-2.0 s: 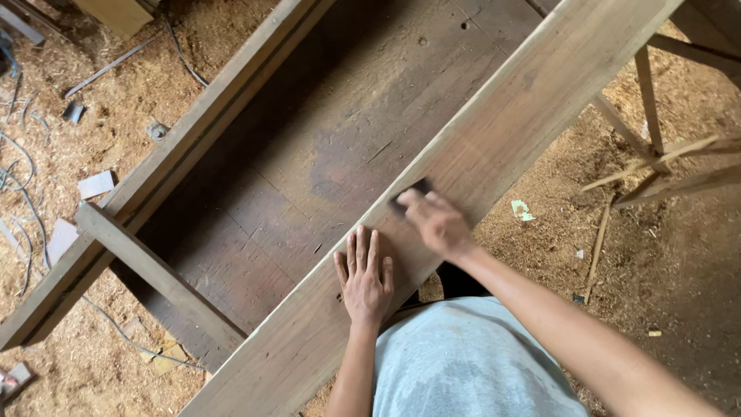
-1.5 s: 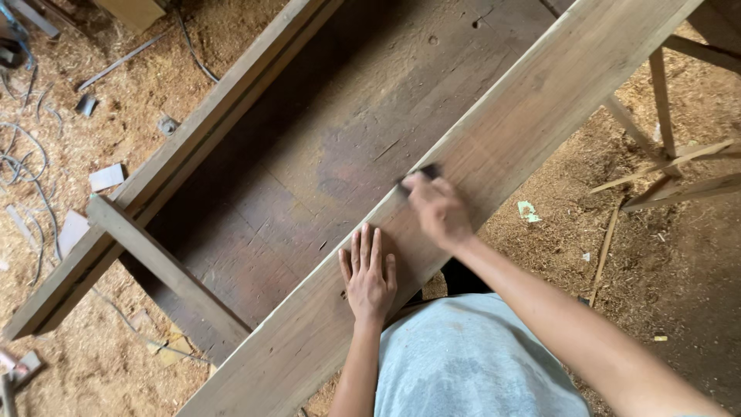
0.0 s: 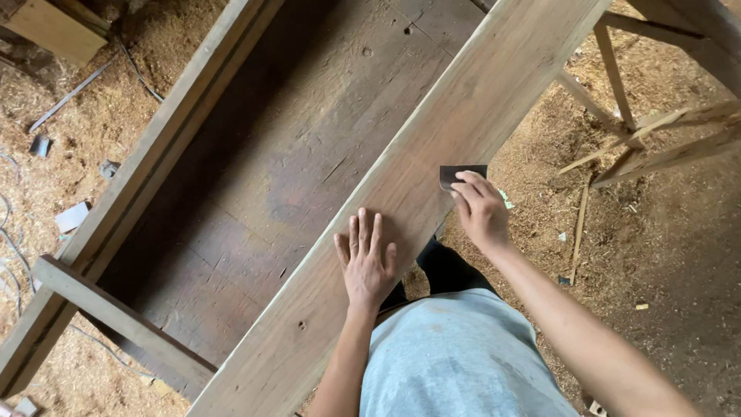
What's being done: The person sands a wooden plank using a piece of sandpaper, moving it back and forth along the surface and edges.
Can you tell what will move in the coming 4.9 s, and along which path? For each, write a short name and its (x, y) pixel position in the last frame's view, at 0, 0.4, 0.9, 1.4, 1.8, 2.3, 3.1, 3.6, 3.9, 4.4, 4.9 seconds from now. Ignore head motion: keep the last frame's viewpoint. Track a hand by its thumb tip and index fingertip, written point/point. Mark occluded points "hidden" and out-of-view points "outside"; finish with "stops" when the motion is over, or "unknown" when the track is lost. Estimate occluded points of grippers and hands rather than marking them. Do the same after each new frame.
dark sandpaper piece: (462, 177) (449, 163) (437, 179) (443, 209) (445, 209) (481, 169) (496, 145) (460, 184) (467, 179) (430, 224) (434, 221)
left hand: (392, 246)/(376, 215) (397, 234)/(376, 208) (402, 229)/(378, 204) (403, 225)/(379, 200) (403, 223)/(379, 199) (427, 215)/(408, 187) (427, 213)/(408, 186) (423, 211)/(409, 185) (413, 212)/(406, 187) (377, 251)/(372, 231) (360, 263)/(362, 242)
right hand: (448, 206)/(446, 201) (433, 195)/(436, 190) (434, 189)/(439, 193) (454, 202)/(455, 206) (445, 221)/(455, 228) (460, 201)/(463, 205) (485, 174)/(483, 177) (469, 182)/(470, 187) (463, 194)/(463, 208) (435, 228)/(443, 246) (424, 236)/(424, 233)

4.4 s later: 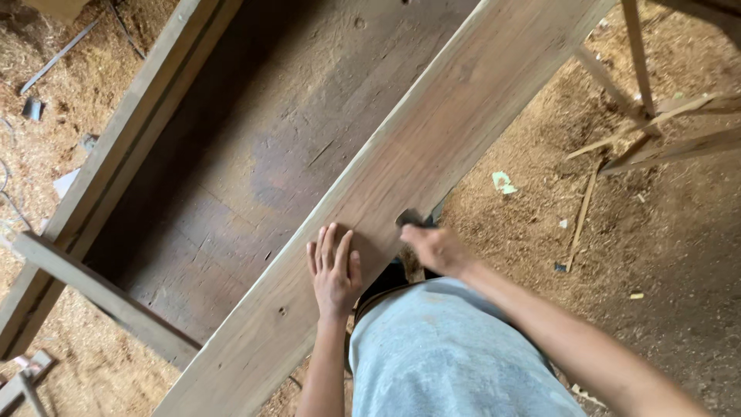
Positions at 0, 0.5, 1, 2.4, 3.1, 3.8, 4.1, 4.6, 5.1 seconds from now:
dark sandpaper piece: (411, 220) (414, 218) (410, 236) (454, 163) (513, 118) (561, 65) (580, 42) outside outside
left hand: (354, 250)/(349, 230) (337, 262)/(339, 241) (335, 261)/(337, 241) (411, 213)/(409, 192) (441, 183)/(433, 155) (518, 107)/(518, 79) (547, 78)/(545, 50) (573, 35)/(568, 8) outside
right hand: (415, 225)/(424, 242) (403, 234)/(404, 229) (392, 255)/(398, 259) (439, 200)/(435, 202) (501, 143)/(502, 148) (559, 84)/(555, 77) (574, 59)/(581, 51) outside outside

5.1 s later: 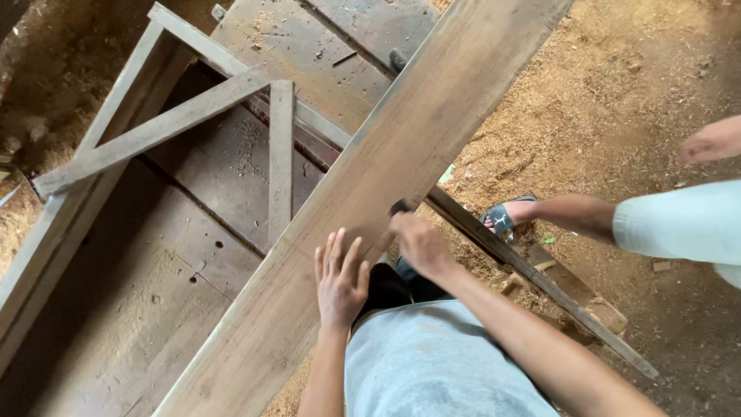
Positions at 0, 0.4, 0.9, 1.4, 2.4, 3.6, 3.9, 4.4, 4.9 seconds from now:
dark sandpaper piece: (401, 208) (405, 197) (427, 177) (416, 197) (402, 237) (314, 330) (312, 335) (331, 327) (322, 314)
left hand: (366, 264)/(358, 239) (370, 241)/(365, 218) (365, 240)/(360, 217) (356, 241)/(357, 221) (335, 312)/(333, 290) (282, 363)/(280, 341) (282, 369)/(278, 348) (297, 357)/(283, 341) (311, 365)/(290, 349)
right hand: (399, 225)/(398, 228) (404, 206)/(409, 209) (412, 203)/(414, 209) (406, 217)/(413, 224) (394, 249)/(403, 257) (318, 340)/(320, 339) (319, 339)/(315, 337) (340, 321)/(334, 318) (331, 332)/(334, 333)

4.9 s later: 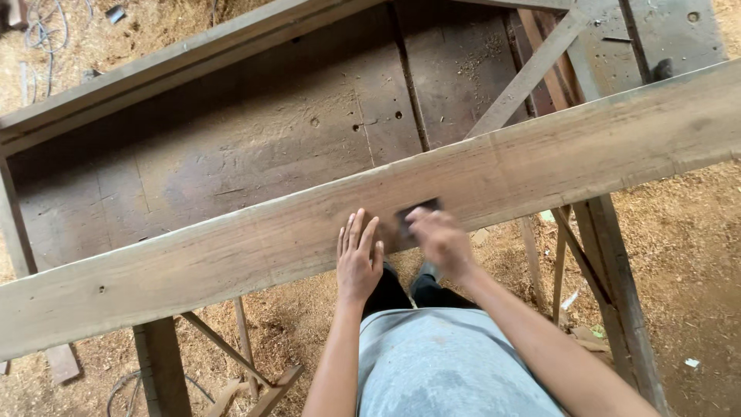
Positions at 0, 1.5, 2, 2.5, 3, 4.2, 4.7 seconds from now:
dark sandpaper piece: (418, 214) (300, 219) (336, 182) (297, 232) (261, 224) (250, 212) (188, 223)
left hand: (379, 244)/(375, 219) (277, 242)/(278, 224) (288, 235)/(283, 213) (278, 243)/(275, 225) (222, 254)/(222, 239) (200, 250)/(196, 239) (155, 273)/(155, 262)
right hand: (415, 232)/(413, 237) (310, 229)/(308, 228) (330, 204)/(326, 199) (311, 251)/(301, 247) (261, 243)/(255, 240) (238, 227)/(236, 220) (189, 240)/(186, 235)

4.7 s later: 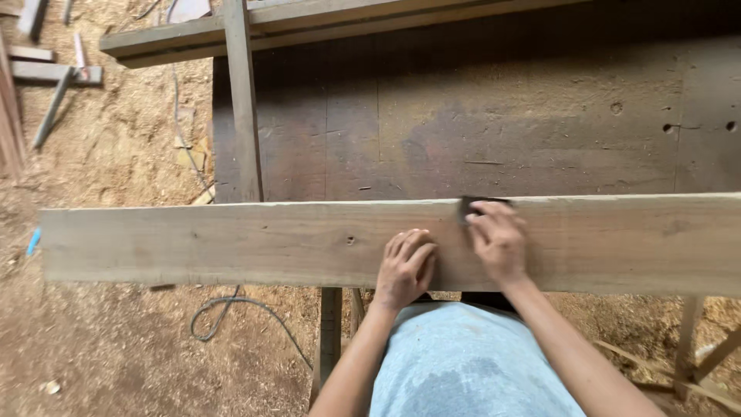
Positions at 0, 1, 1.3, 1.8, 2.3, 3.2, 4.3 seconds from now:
dark sandpaper piece: (482, 210) (420, 235) (406, 226) (414, 238) (417, 251) (466, 232) (389, 225)
left hand: (431, 257)/(433, 245) (367, 244)/(365, 226) (368, 244)/(366, 226) (369, 243)/(367, 226) (369, 244)/(365, 226) (370, 246)/(368, 226) (348, 244)/(346, 236)
right hand: (478, 229)/(477, 222) (412, 245)/(409, 239) (413, 246)/(410, 242) (417, 255)/(414, 245) (414, 262)/(410, 255) (445, 250)/(447, 238) (393, 230)/(395, 223)

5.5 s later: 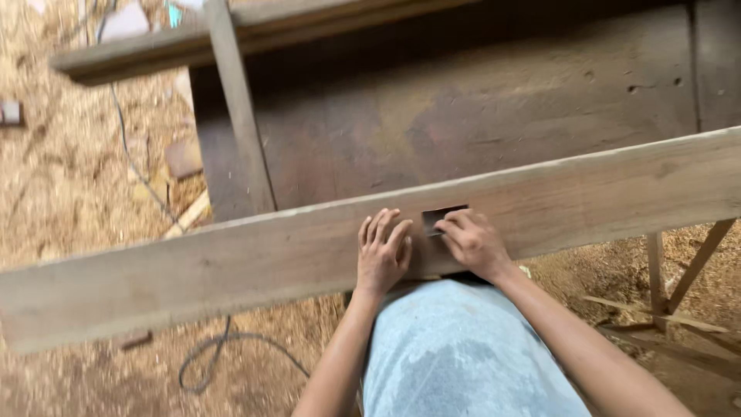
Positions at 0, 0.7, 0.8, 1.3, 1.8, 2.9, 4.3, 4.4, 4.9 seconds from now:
dark sandpaper piece: (443, 220) (465, 219) (485, 209) (519, 198) (545, 212) (538, 233) (513, 241) (538, 230) (520, 227)
left hand: (406, 241)/(407, 223) (426, 238)/(423, 219) (425, 238)/(423, 219) (426, 238)/(422, 219) (426, 239)/(423, 220) (457, 257)/(461, 233) (453, 256)/(457, 232) (454, 254)/(457, 233) (478, 244)/(478, 223)
right hand: (450, 234)/(446, 223) (481, 223)/(474, 221) (494, 218)/(487, 216) (510, 214)/(501, 214) (522, 226)/(515, 224) (519, 252)/(515, 249) (505, 252)/(503, 256) (512, 245)/(509, 252) (520, 229)/(517, 236)

